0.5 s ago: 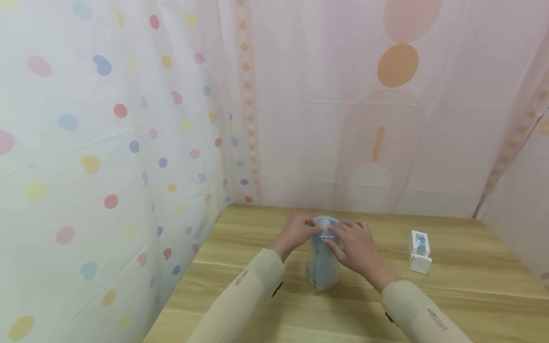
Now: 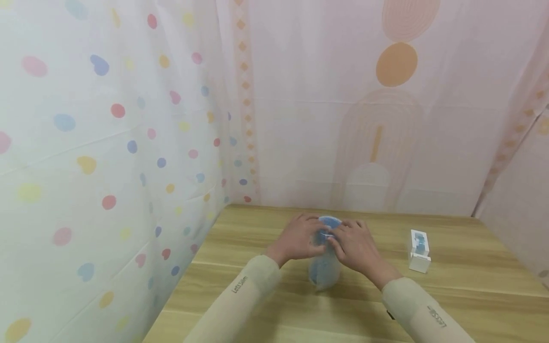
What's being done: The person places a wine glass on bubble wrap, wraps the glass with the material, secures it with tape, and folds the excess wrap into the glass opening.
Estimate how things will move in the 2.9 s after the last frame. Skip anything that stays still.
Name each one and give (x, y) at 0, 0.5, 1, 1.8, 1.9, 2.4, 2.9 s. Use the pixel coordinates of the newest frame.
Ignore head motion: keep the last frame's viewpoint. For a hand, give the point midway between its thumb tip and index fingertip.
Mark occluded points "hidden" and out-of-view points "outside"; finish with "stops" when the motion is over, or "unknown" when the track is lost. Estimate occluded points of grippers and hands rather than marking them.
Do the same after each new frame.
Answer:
left hand: (314, 236) (313, 243) (310, 246) (311, 231) (310, 231) (307, 248) (308, 259)
right hand: (315, 235) (313, 239) (312, 242) (312, 233) (315, 230) (316, 234) (315, 253)

